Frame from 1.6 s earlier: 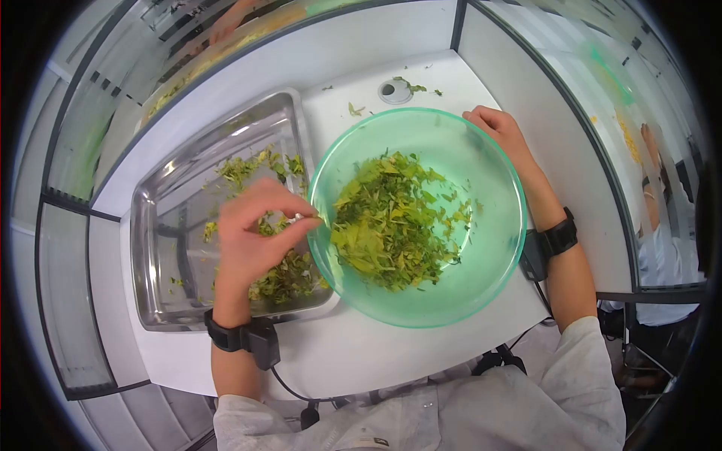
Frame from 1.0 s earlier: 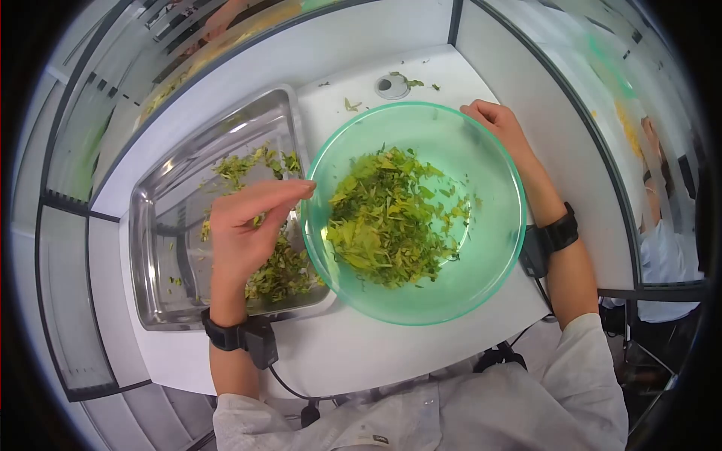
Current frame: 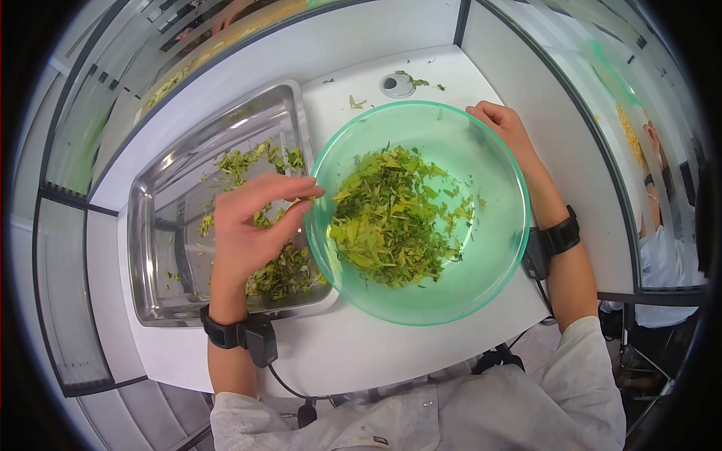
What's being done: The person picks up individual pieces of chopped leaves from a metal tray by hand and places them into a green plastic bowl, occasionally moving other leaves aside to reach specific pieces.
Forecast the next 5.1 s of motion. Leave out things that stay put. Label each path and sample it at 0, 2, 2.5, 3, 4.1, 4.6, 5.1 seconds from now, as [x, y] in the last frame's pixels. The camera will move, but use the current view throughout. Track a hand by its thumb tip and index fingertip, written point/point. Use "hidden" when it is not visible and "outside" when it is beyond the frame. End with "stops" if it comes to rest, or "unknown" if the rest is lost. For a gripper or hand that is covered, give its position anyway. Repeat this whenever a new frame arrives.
left hand: [300, 202]/[310, 180] [301, 226]/[324, 212] [302, 220]/[324, 201] [320, 229]/[327, 202] [284, 214]/[282, 207] [290, 214]/[286, 208] [288, 189]/[289, 172]

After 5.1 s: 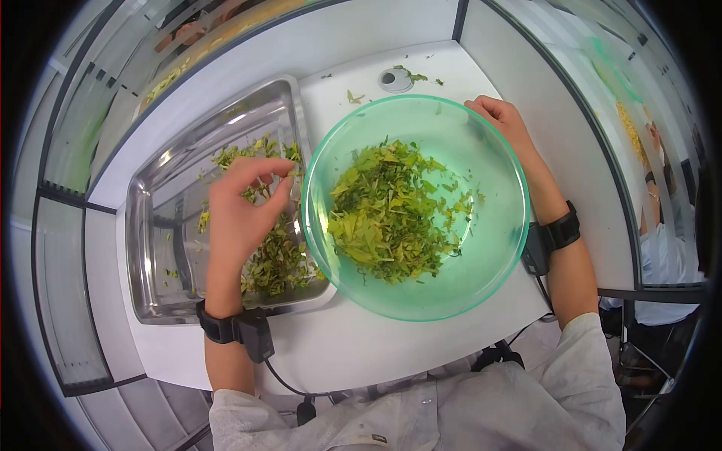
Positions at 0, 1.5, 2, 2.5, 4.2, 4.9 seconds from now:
left hand: [284, 183]/[286, 166] [294, 200]/[293, 186] [288, 201]/[289, 185] [283, 201]/[285, 188] [281, 194]/[291, 179] [287, 182]/[297, 174]

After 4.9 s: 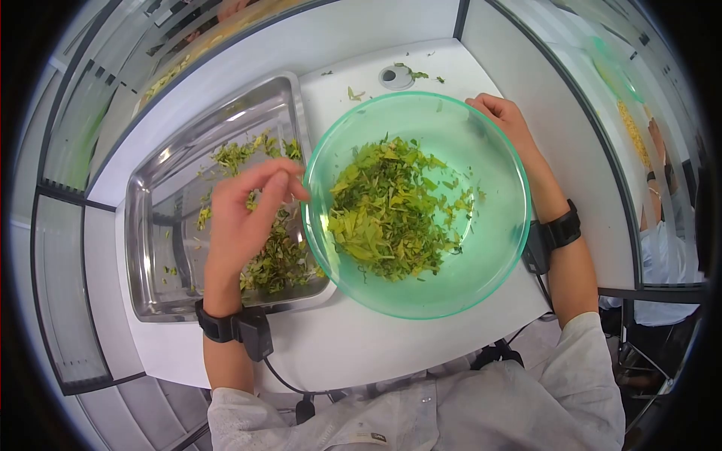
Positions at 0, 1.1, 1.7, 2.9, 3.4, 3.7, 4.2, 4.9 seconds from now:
left hand: [287, 178]/[297, 171] [274, 196]/[266, 191] [273, 166]/[279, 154] [284, 177]/[283, 164] [300, 217]/[324, 207] [310, 233]/[322, 214] [321, 194]/[332, 174] [323, 193]/[340, 172]

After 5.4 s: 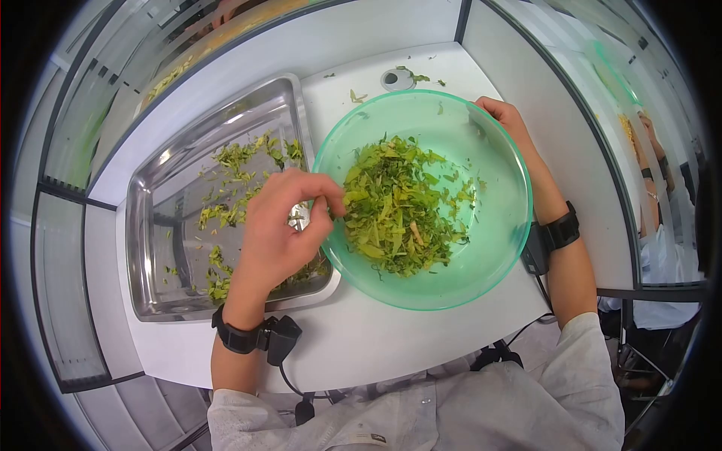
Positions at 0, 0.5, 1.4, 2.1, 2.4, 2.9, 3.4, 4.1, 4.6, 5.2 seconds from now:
left hand: [319, 205]/[336, 189] [329, 200]/[333, 165] [317, 201]/[328, 170] [314, 198]/[322, 168] [311, 198]/[322, 168] [310, 201]/[322, 169] [310, 202]/[328, 170] [352, 219]/[350, 206] [343, 215]/[341, 199] [346, 209]/[359, 192]

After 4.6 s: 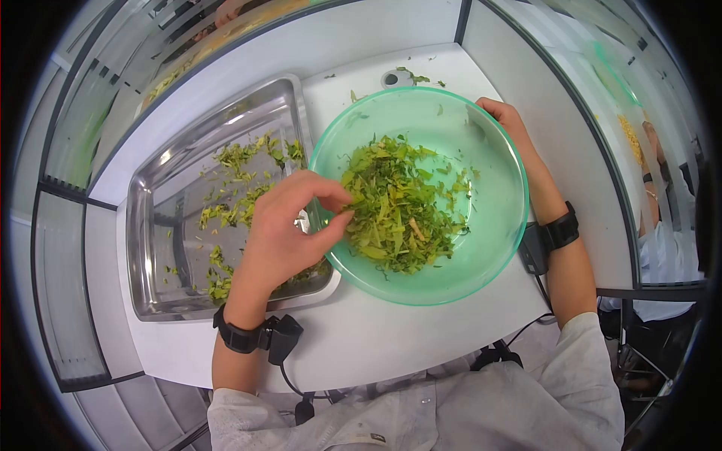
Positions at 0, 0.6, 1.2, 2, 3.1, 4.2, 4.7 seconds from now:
left hand: [341, 215]/[340, 199] [344, 208]/[357, 191] [352, 222]/[347, 216] [296, 198]/[298, 179] [313, 190]/[299, 195] [317, 211]/[328, 204] [306, 214]/[301, 203]

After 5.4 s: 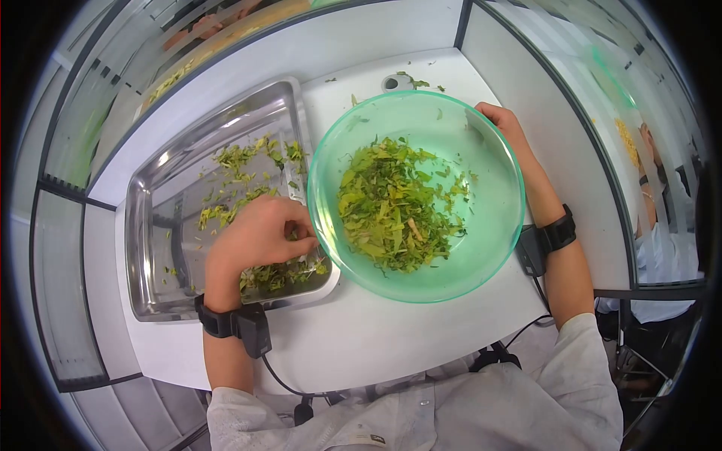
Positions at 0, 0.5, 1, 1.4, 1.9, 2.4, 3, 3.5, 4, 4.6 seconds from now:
left hand: [309, 244]/[306, 235] [293, 194]/[290, 188] [311, 224]/[305, 209] [312, 216]/[324, 190] [309, 219]/[312, 200] [311, 219]/[306, 199] [279, 189]/[284, 167] [266, 167]/[256, 151] [298, 209]/[300, 179] [282, 183]/[281, 174]

